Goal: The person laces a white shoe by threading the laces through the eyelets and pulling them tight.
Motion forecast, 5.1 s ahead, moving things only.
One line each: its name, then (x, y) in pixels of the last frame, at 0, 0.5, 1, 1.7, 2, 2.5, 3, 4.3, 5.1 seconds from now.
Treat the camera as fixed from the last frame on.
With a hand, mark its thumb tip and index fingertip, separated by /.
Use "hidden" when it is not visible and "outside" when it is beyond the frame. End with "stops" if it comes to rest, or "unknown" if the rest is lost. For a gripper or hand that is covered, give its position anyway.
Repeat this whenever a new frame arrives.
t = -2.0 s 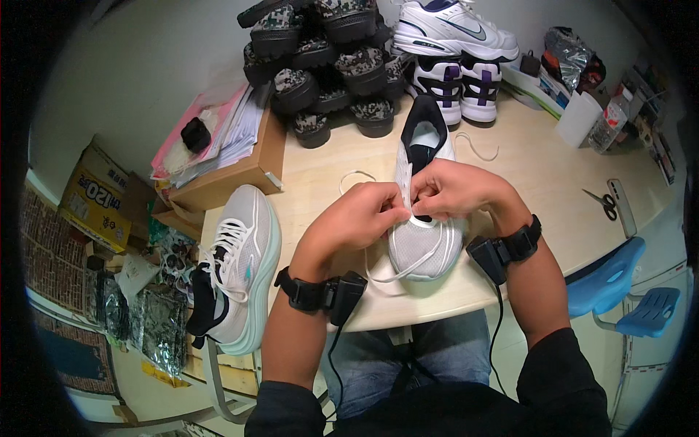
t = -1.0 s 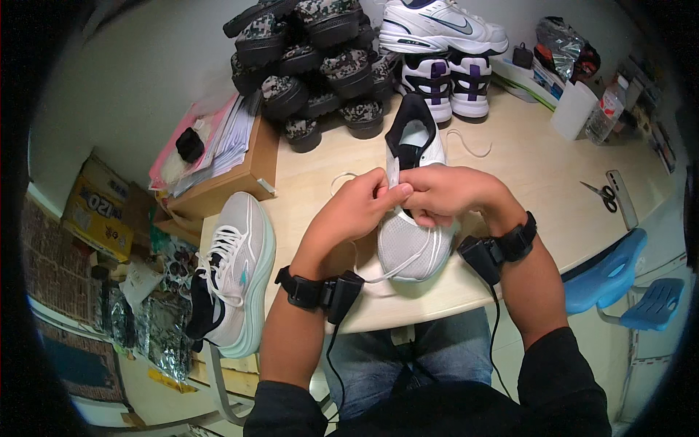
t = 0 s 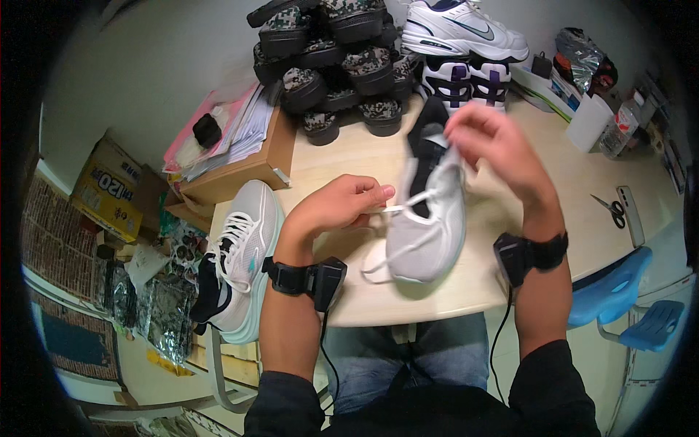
white sneaker with mint sole: (430, 199) (432, 196) (404, 187) (404, 190) (406, 189) (413, 190) (412, 185) (407, 180) (407, 180)
white shoelace: (408, 203) (408, 208) (380, 166) (378, 169) (379, 169) (382, 184) (391, 188) (402, 168) (422, 170)
left hand: (390, 186)/(375, 210) (413, 235)/(399, 210) (358, 176)/(347, 173) (358, 175)/(335, 177) (356, 171)/(336, 163) (352, 178)/(336, 172) (346, 166)/(325, 189) (285, 129)/(305, 144) (316, 140)/(327, 157)
right hand: (453, 135)/(450, 135) (431, 217)/(432, 205) (432, 158)/(446, 163) (432, 178)/(436, 160) (435, 175)/(433, 165) (462, 174)/(469, 188) (414, 259)/(426, 247) (570, 97)/(564, 117) (560, 120)/(562, 138)

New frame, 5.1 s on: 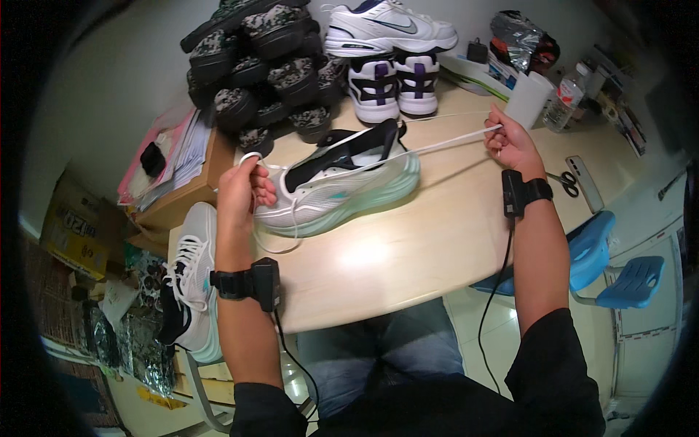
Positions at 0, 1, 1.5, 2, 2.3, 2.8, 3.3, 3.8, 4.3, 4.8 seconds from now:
white shoelace: (355, 170) (383, 165) (381, 179) (368, 187) (357, 211) (329, 223) (334, 202) (335, 167) (357, 151) (356, 162)
left hand: (251, 156)/(263, 171) (247, 156)/(255, 174) (253, 159)/(260, 177) (256, 159)/(262, 177) (257, 159)/(264, 175) (258, 161)/(266, 176) (266, 157)/(273, 173) (284, 163)/(285, 175) (271, 158)/(275, 173) (270, 159)/(274, 175)
right hand: (496, 102)/(500, 119) (534, 117)/(534, 129) (527, 134)/(519, 133) (518, 135)/(514, 135) (479, 142)/(475, 134) (472, 145)/(475, 149) (520, 118)/(518, 121) (581, 2)/outside (562, 81)/(554, 80) (503, 147)/(511, 155)

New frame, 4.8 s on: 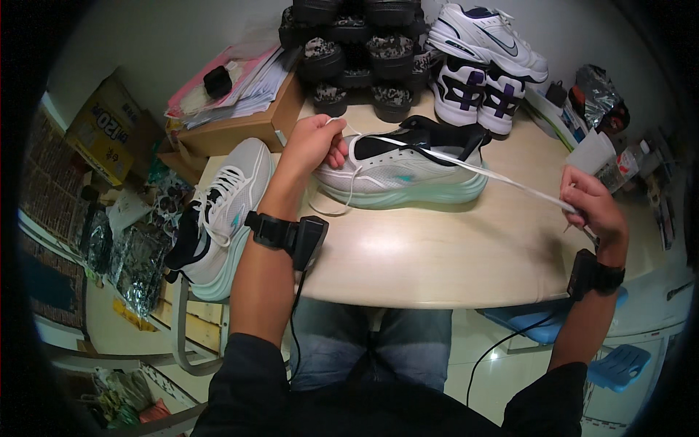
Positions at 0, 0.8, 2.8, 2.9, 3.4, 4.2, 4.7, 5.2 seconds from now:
white shoelace: (431, 153) (449, 147) (480, 137) (486, 135) (462, 138) (419, 188) (443, 152) (421, 154)
left hand: (343, 120)/(342, 137) (347, 119)/(350, 132) (329, 119)/(327, 134) (327, 117)/(325, 133) (329, 119)/(332, 131) (356, 127)/(353, 138) (363, 125)/(360, 136) (363, 126)/(360, 139)
right hand: (563, 190)/(567, 200) (608, 154)/(603, 154) (598, 157)/(591, 167) (605, 158)/(598, 168) (610, 147)/(605, 160) (536, 81)/(508, 78) (588, 87)/(583, 98) (467, 162)/(475, 153)

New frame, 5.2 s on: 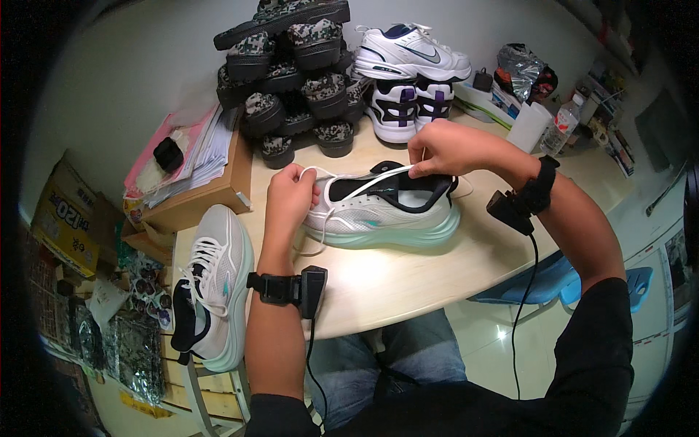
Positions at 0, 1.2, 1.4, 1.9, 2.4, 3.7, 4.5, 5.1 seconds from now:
white shoelace: (371, 180) (413, 164) (416, 162) (467, 149) (435, 107) (355, 201) (395, 195) (416, 202)
left hand: (312, 169)/(312, 183) (303, 178)/(303, 184) (305, 177)/(307, 182) (394, 148)/(386, 134) (405, 87)/(397, 111) (348, 242)/(318, 237) (370, 210)/(357, 230) (360, 149)/(346, 151)
right hand: (415, 175)/(420, 165) (559, 99)/(558, 121) (552, 96)/(554, 118) (550, 108)/(551, 133) (519, 129)/(531, 150) (391, 166)/(390, 153) (408, 135)/(400, 146) (444, 125)/(426, 131)

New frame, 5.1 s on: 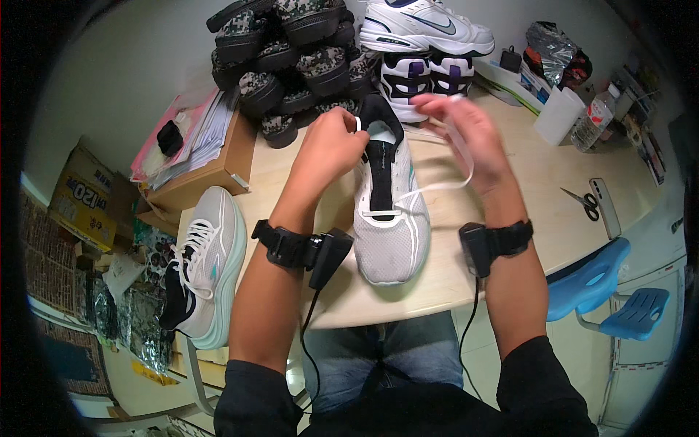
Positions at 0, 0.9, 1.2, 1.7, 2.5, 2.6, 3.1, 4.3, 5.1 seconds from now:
white shoelace: (421, 190) (390, 205) (407, 201) (391, 151) (336, 190) (342, 188) (374, 197) (363, 200) (365, 200)
left hand: (361, 129)/(348, 130) (285, 139)/(278, 157) (367, 155)/(366, 151) (397, 166)/(385, 174) (276, 153)/(287, 170) (276, 153)/(288, 167) (268, 158)/(276, 142) (311, 139)/(310, 151) (251, 134)/(258, 122)
right hand: (452, 104)/(430, 110) (399, 136)/(386, 146) (437, 108)/(419, 110) (473, 95)/(457, 88) (366, 170)/(365, 160) (367, 162)/(369, 157) (530, 62)/(514, 50) (482, 85)/(480, 111) (492, 98)/(489, 108)

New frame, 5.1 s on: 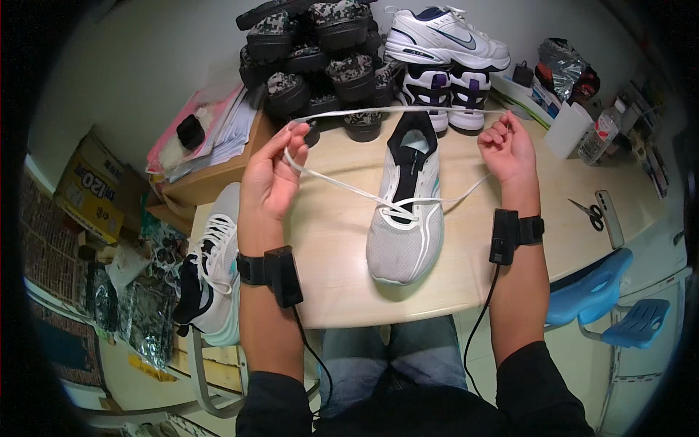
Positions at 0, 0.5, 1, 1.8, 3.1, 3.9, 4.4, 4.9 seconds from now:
left hand: (280, 132)/(287, 120) (325, 191)/(315, 204) (388, 177)/(389, 161) (375, 180)/(372, 181) (378, 195)/(367, 201) (387, 200)/(378, 205) (395, 190)/(382, 208) (401, 189)/(384, 205)
right hand: (510, 112)/(507, 121) (515, 103)/(511, 129) (400, 156)/(402, 167) (405, 168)/(414, 194) (399, 190)/(397, 203) (400, 206)/(400, 210) (422, 195)/(423, 196) (410, 205)/(404, 186)

